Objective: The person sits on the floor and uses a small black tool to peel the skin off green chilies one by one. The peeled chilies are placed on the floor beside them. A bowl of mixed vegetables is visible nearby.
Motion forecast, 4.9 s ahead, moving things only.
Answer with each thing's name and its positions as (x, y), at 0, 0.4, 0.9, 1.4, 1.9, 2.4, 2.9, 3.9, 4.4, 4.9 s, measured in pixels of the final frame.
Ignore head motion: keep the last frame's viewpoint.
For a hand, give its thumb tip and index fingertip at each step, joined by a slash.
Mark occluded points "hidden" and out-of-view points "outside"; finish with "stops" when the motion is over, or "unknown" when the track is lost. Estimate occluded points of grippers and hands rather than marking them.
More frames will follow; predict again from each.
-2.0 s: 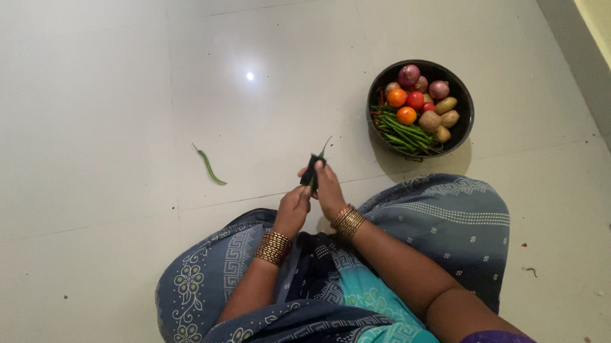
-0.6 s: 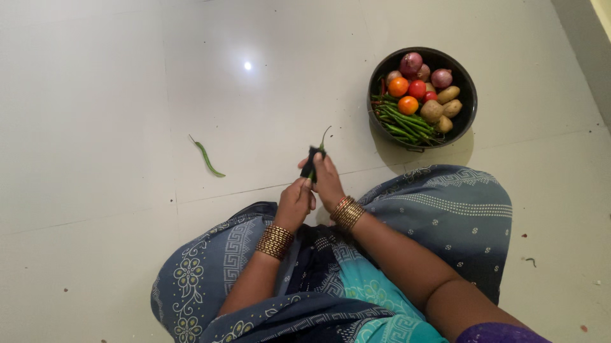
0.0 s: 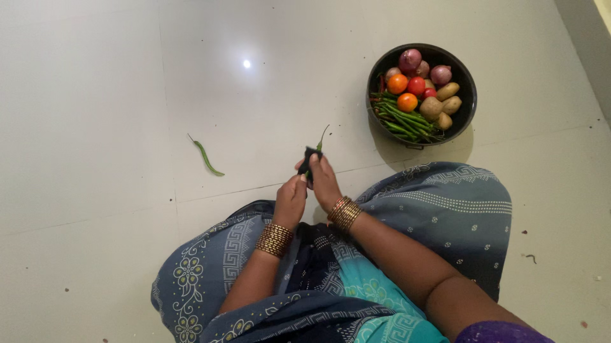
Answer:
small black scrubbing pad: (308, 161) (307, 161) (317, 154) (311, 159) (305, 163) (313, 158) (319, 154) (306, 161) (314, 156) (317, 153)
left hand: (303, 177)/(309, 188) (303, 177)/(305, 173) (312, 179)/(312, 182) (310, 178)/(313, 186) (305, 175)/(305, 188) (310, 177)/(312, 186) (312, 179)/(318, 187) (305, 177)/(309, 188) (308, 177)/(312, 182) (310, 179)/(315, 186)
right hand: (315, 154)/(302, 165) (313, 158)/(302, 166) (324, 147)/(309, 159) (317, 151)/(303, 164) (313, 156)/(297, 169) (321, 151)/(306, 164) (326, 146)/(313, 156) (311, 158)/(300, 169) (320, 151)/(307, 162) (325, 147)/(313, 156)

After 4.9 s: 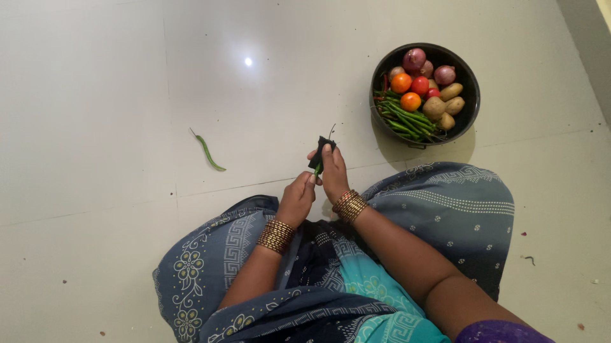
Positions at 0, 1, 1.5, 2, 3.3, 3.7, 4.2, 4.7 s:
small black scrubbing pad: (321, 152) (311, 160) (316, 157) (319, 157) (319, 154) (311, 161) (326, 153) (312, 164)
long green chili: (319, 166) (315, 157) (316, 165) (319, 166) (317, 166) (315, 159) (314, 161) (215, 138)
left hand: (313, 178)/(318, 184) (307, 174)/(309, 165) (313, 178)/(312, 181) (316, 182)/(317, 185) (312, 175)/(311, 176) (307, 174)/(309, 163) (308, 174)/(307, 177) (222, 153)/(221, 158)
right hand: (329, 146)/(316, 154) (315, 158)/(305, 163) (322, 151)/(309, 162) (328, 147)/(313, 160) (327, 149)/(312, 157) (316, 159)/(305, 167) (333, 145)/(320, 152) (315, 167)/(316, 152)

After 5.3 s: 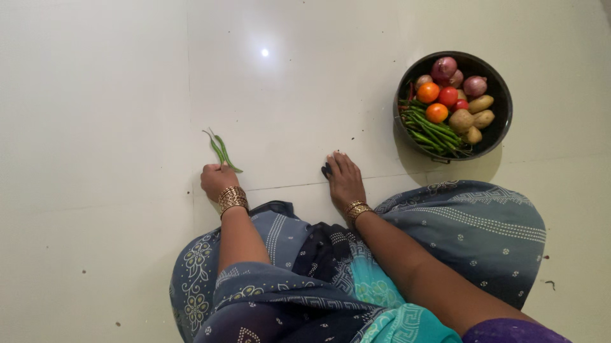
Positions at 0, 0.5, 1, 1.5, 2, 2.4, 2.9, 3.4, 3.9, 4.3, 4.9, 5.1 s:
small black scrubbing pad: (327, 170) (326, 168) (395, 100) (432, 111) (437, 106) (441, 102) (341, 164) (332, 169) (331, 172) (348, 158) (353, 154) (341, 164)
long green chili: (219, 153) (218, 150) (231, 157) stops
green chili: hidden hidden hidden hidden hidden (439, 89) (344, 144) (329, 154) (336, 158) (340, 167) (346, 167) (343, 161)
left hand: (224, 165)/(222, 171) (244, 160)/(235, 159) (291, 175)/(284, 172) (306, 175)/(300, 170) (308, 176)/(301, 172) (310, 177)/(304, 174) (332, 178)/(330, 176) (331, 181)/(327, 180) (329, 184)/(330, 183) (336, 186)/(336, 185) (341, 189)/(342, 191) (335, 184)/(337, 188)
right hand: (331, 176)/(330, 158) (329, 174)/(328, 158) (397, 100)/(398, 95) (433, 116)/(440, 110) (426, 128)/(435, 120) (437, 109)/(449, 95) (342, 158)/(335, 158) (333, 165)/(322, 166) (333, 166)/(321, 174) (356, 147)/(340, 157) (360, 144)/(345, 153) (349, 153)/(335, 163)

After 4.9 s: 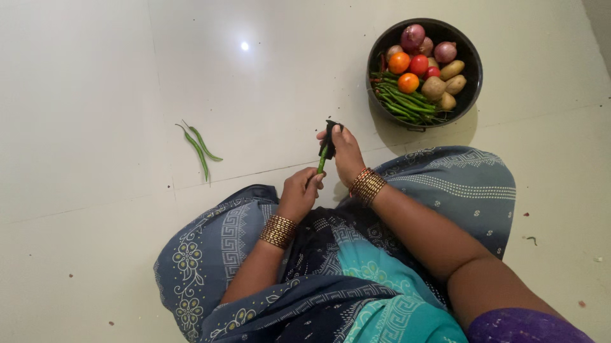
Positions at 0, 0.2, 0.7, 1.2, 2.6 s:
small black scrubbing pad: (330, 137) (319, 149) (327, 139) (319, 148) (324, 143)
left hand: (321, 175)/(322, 178) (314, 171)/(317, 174) (316, 171)/(317, 165) stops
right hand: (337, 127)/(322, 138) (326, 137)/(313, 149) (332, 128)/(320, 140) (324, 135)/(313, 146) (330, 132)/(318, 141)

